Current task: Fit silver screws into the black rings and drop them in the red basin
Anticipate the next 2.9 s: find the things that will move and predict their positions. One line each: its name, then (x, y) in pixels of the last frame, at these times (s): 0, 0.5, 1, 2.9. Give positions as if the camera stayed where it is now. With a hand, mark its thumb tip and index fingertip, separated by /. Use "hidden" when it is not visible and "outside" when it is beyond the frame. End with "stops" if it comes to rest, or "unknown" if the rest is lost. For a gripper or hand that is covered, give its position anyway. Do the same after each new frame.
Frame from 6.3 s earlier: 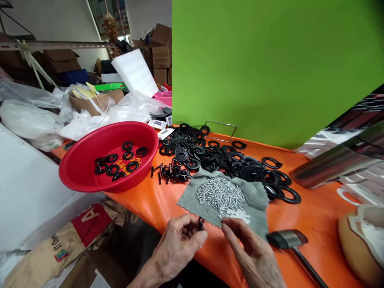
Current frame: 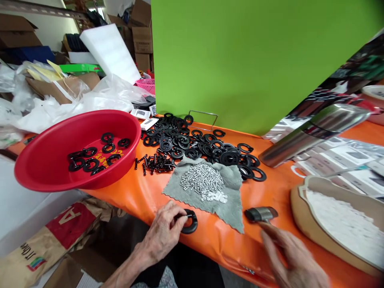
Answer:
black plastic ring: (187, 222) (179, 216) (176, 217) (178, 235)
short black plastic pin: (186, 215) (178, 211) (175, 213) (182, 226)
left hand: (185, 216)/(188, 221) (178, 210)/(178, 216) (177, 211)/(176, 218) (185, 248)/(190, 230)
right hand: (260, 239)/(257, 228) (196, 192)/(191, 195) (199, 192)/(192, 195) (187, 233)/(187, 228)

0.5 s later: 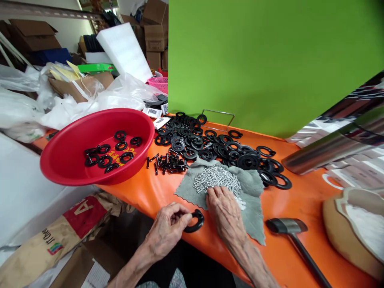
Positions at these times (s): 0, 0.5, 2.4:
black plastic ring: (193, 221) (190, 222) (192, 241)
short black plastic pin: (192, 215) (189, 217) (197, 232)
left hand: (192, 214)/(192, 221) (192, 216)/(190, 223) (201, 256)/(206, 237)
right hand: (211, 196)/(205, 199) (213, 197)/(206, 199) (203, 241)/(202, 235)

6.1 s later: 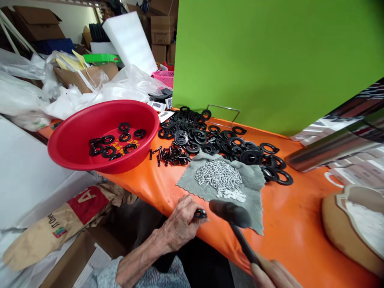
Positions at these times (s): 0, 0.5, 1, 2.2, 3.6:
black plastic ring: (199, 214) (183, 194) (109, 147) hidden hidden
short black plastic pin: (200, 213) (185, 191) hidden hidden hidden
short black plastic pin: hidden hidden hidden (173, 185) (195, 204)
left hand: (206, 219)/(205, 218) (191, 194)/(192, 189) (129, 143)/(126, 140) (171, 190)/(172, 188) (196, 205)/(194, 216)

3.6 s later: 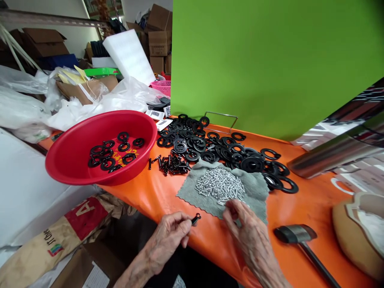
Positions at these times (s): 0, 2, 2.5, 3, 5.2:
black plastic ring: hidden (210, 180) (203, 226) (206, 230) (205, 229)
short black plastic pin: (195, 219) hidden hidden (232, 246) (208, 225)
left hand: (196, 220)/(195, 232) (214, 170)/(211, 184) (215, 237)/(206, 211) (207, 244)/(216, 221) (203, 226)/(208, 235)

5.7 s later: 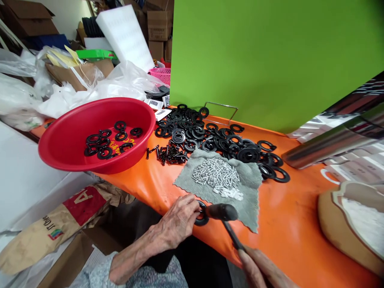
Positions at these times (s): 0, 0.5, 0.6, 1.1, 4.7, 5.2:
short black plastic pin: (204, 211) (204, 212) (204, 212) (192, 206) hidden hidden
left hand: (198, 211)/(201, 219) (197, 212)/(204, 217) (196, 213)/(202, 217) (190, 208)/(189, 213) (123, 130)/(120, 124) (178, 163)/(183, 161)

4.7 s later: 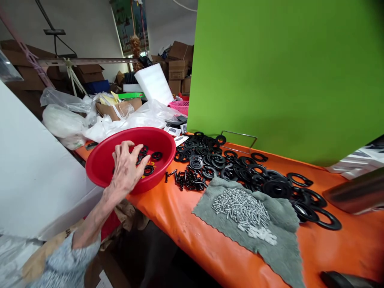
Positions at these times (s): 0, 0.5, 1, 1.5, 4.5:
short black plastic pin: hidden hidden (192, 187) (206, 242) (259, 279)
left hand: (150, 156)/(148, 150) (196, 189)/(201, 188) (197, 192)/(198, 196) (210, 246)/(206, 251) (236, 285)/(230, 244)

